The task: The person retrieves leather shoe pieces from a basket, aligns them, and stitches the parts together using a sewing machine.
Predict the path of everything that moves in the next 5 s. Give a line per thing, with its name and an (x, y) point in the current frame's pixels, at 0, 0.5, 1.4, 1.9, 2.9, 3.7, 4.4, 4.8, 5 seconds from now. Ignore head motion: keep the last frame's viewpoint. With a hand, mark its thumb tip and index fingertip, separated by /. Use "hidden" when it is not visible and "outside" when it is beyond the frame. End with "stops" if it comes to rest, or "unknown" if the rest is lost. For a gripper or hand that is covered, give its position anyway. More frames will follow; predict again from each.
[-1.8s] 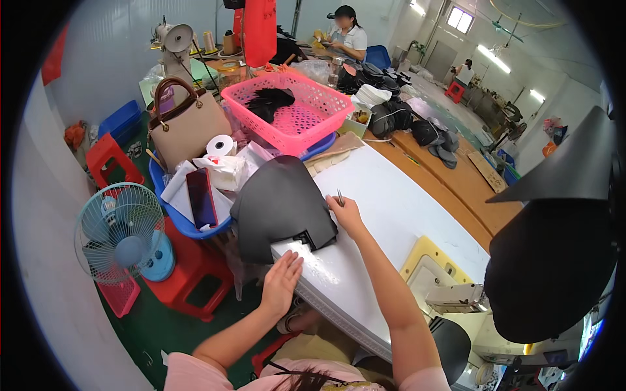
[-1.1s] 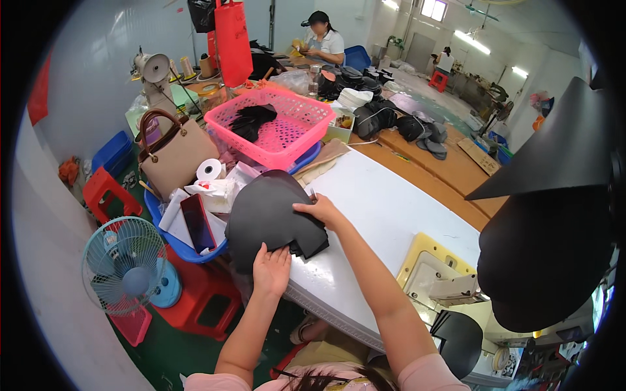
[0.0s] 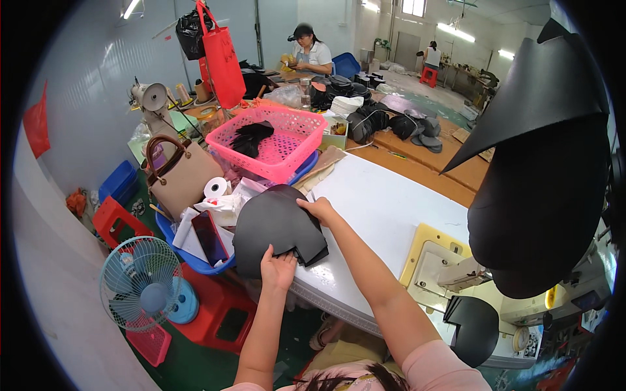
stack of large black leather vamps: (277, 228) (268, 220) (463, 349) (465, 340) (482, 323) stops
pink plastic basket: (267, 141) (267, 141) hidden hidden (267, 145) (308, 129) (330, 178) stops
stack of small black patches: (246, 143) (246, 143) (246, 143) (246, 143) (246, 143) (246, 143) (246, 143) (292, 163) (289, 161)
left hand: (270, 243)/(281, 238) (254, 248)/(279, 236) (434, 344)/(436, 329) (443, 328)/(436, 320) (289, 174)/(272, 178) (289, 158)/(283, 153) (307, 176)/(305, 141) (304, 175)/(305, 148) (300, 160)/(299, 144)
right hand: (296, 201)/(311, 210) (285, 234)/(303, 220) (449, 383)/(470, 371) (456, 372)/(464, 368) (490, 328)/(491, 321) (438, 329)/(439, 321) (407, 338)/(408, 330) stops

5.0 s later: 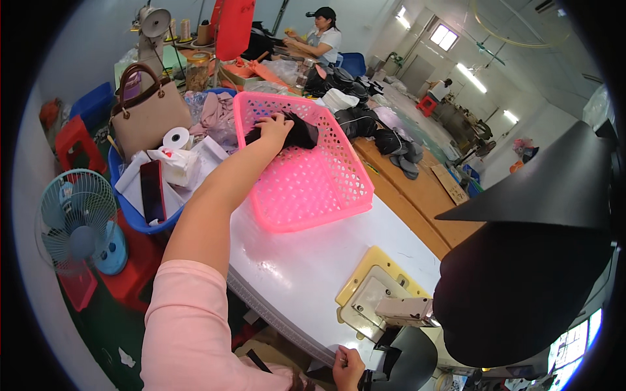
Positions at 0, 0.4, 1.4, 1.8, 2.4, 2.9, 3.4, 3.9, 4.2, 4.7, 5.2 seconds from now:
stack of small black patches: (266, 135) (271, 142) (364, 239) (332, 310) (310, 294) (315, 295) (322, 302) (319, 298) (319, 287) (318, 271) (315, 246)
stack of small black patches: hidden hidden hidden hidden hidden hidden hidden hidden (343, 320) (327, 312) (352, 310)
left hand: (278, 138)/(283, 122) (276, 134)/(283, 130) (337, 229)/(358, 226) (307, 289)/(331, 287) (290, 279)/(291, 263) (300, 297)/(290, 279) (313, 286)/(311, 279) (312, 280)/(311, 272) (310, 250)/(306, 241) (311, 250)/(309, 245) (316, 241)/(305, 230)
right hand: (339, 355)/(340, 349) (341, 354)/(343, 351) (347, 336)/(362, 327) (333, 339)/(354, 322) (324, 319)/(337, 296) (322, 317)/(341, 287) (326, 320)/(347, 291) (324, 321)/(338, 305) (334, 318)/(347, 301) (324, 311)/(331, 292) (349, 312)/(360, 295)

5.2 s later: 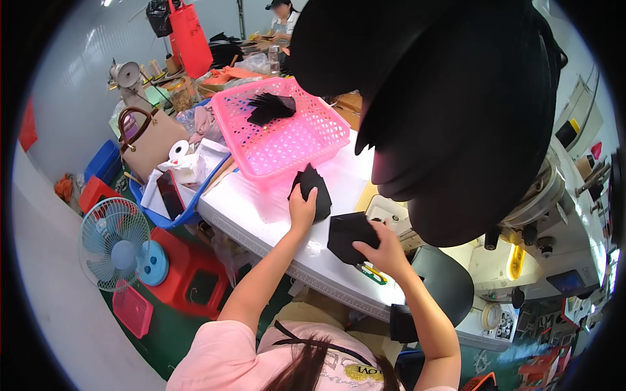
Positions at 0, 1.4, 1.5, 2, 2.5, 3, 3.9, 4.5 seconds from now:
stack of small black patches: (312, 193) (315, 195) (315, 195) (315, 195) (315, 195) (313, 198) (344, 229) (347, 229)
stack of small black patches: (351, 238) (361, 259) (359, 262) (355, 266) (325, 259) (262, 211) stops
left hand: (312, 188)/(302, 183) (357, 271)/(360, 254) (355, 270)/(357, 254) (353, 280)/(353, 258) (316, 273)/(323, 257) (267, 238)/(272, 212) (338, 215)/(325, 194) (330, 214)/(328, 206)
right hand: (356, 244)/(365, 226) (361, 282)/(365, 256) (359, 282)/(365, 258) (356, 284)/(362, 262) (330, 271)/(334, 252) (329, 229)/(340, 203) (358, 212)/(358, 203) (336, 242)/(348, 223)

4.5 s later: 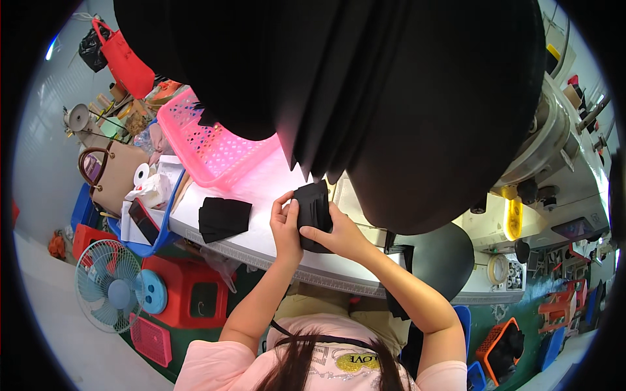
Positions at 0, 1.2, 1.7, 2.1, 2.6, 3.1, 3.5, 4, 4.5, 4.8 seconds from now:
yellow thread snips: (354, 251) (354, 251) (354, 251) (354, 251) (341, 248) (361, 245) (435, 243) (434, 221) (426, 225) (426, 230)
stack of small black patches: (314, 213) (335, 222) (343, 235) (250, 228) (232, 221) (231, 225) (259, 232) (331, 220) (333, 225) (342, 229)
left hand: (294, 201)/(291, 192) (335, 244)/(322, 215) (302, 231)/(303, 213) (234, 234)/(238, 216) (227, 238)/(227, 203) (227, 229)/(221, 202) (246, 233)/(245, 197) (306, 219)/(313, 187) (293, 227)/(298, 195) (295, 224)/(298, 202)
right hand: (303, 231)/(314, 205) (334, 216)/(344, 203) (310, 225)/(321, 209) (342, 248)/(349, 239) (349, 258)/(351, 245) (363, 259)/(364, 250) (426, 243)/(427, 240) (421, 236)/(431, 221) (424, 232)/(431, 222) (433, 232)/(435, 228)

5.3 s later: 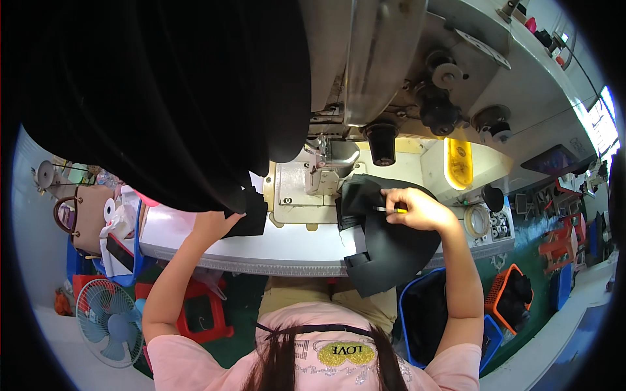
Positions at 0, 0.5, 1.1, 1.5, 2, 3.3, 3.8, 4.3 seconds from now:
yellow thread snips: (391, 210) (365, 222) (379, 220) hidden hidden hidden hidden (348, 234)
single small black patch: hidden hidden (297, 243) (356, 221) (349, 214) (300, 194) (314, 192) (316, 195)
single black leather vamp: (393, 237) (391, 235) (389, 238) (430, 264) (440, 271) (371, 210) (372, 211) (354, 203)
left hand: (240, 215)/(236, 191) (234, 206)/(228, 198) (296, 226)/(315, 215) (367, 199)/(370, 202) (346, 206)/(337, 208) (275, 179)/(268, 165) (294, 186)/(287, 169) (311, 192)/(305, 171)
right hand: (389, 222)/(391, 209) (381, 217)/(381, 208) (378, 221)/(375, 214) (451, 276)/(453, 262) (470, 236)/(470, 228) (369, 176)/(367, 161) (371, 179)/(374, 163) (338, 218)/(343, 184)

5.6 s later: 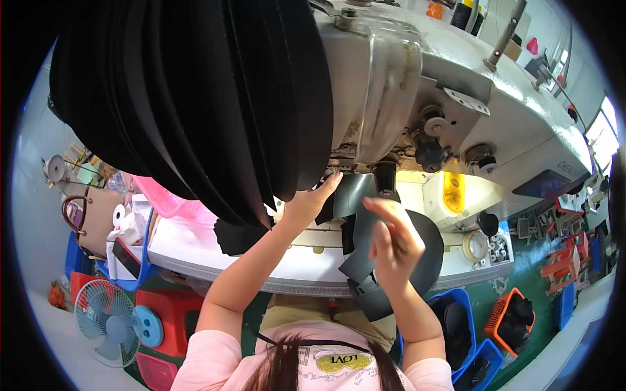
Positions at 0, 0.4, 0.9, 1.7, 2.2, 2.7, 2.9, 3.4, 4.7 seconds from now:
yellow thread snips: hidden (401, 184) (404, 198) (408, 218) (385, 233) (415, 156) (438, 60) (352, 70) (408, 260)
single black leather vamp: (364, 227) (376, 230) (383, 243) hidden hidden hidden hidden hidden hidden
stack of stitched black shoe uppers: (201, 103) (201, 103) (201, 103) (201, 103) (201, 103) (201, 103) (201, 103) (223, 60) (208, 95)
left hand: (337, 178)/(331, 164) (333, 174)/(327, 161) (336, 196)/(319, 187) (259, 209)/(252, 194) (324, 170)/(321, 168) (75, 140)/(89, 100) unknown
right hand: (377, 224)/(377, 205) (380, 183)/(385, 182) (373, 195)/(381, 190) (411, 220)/(406, 213) (364, 234)/(345, 209) (408, 223)/(411, 185) (398, 25)/outside (322, 59)/(339, 4) (382, 267)/(371, 249)

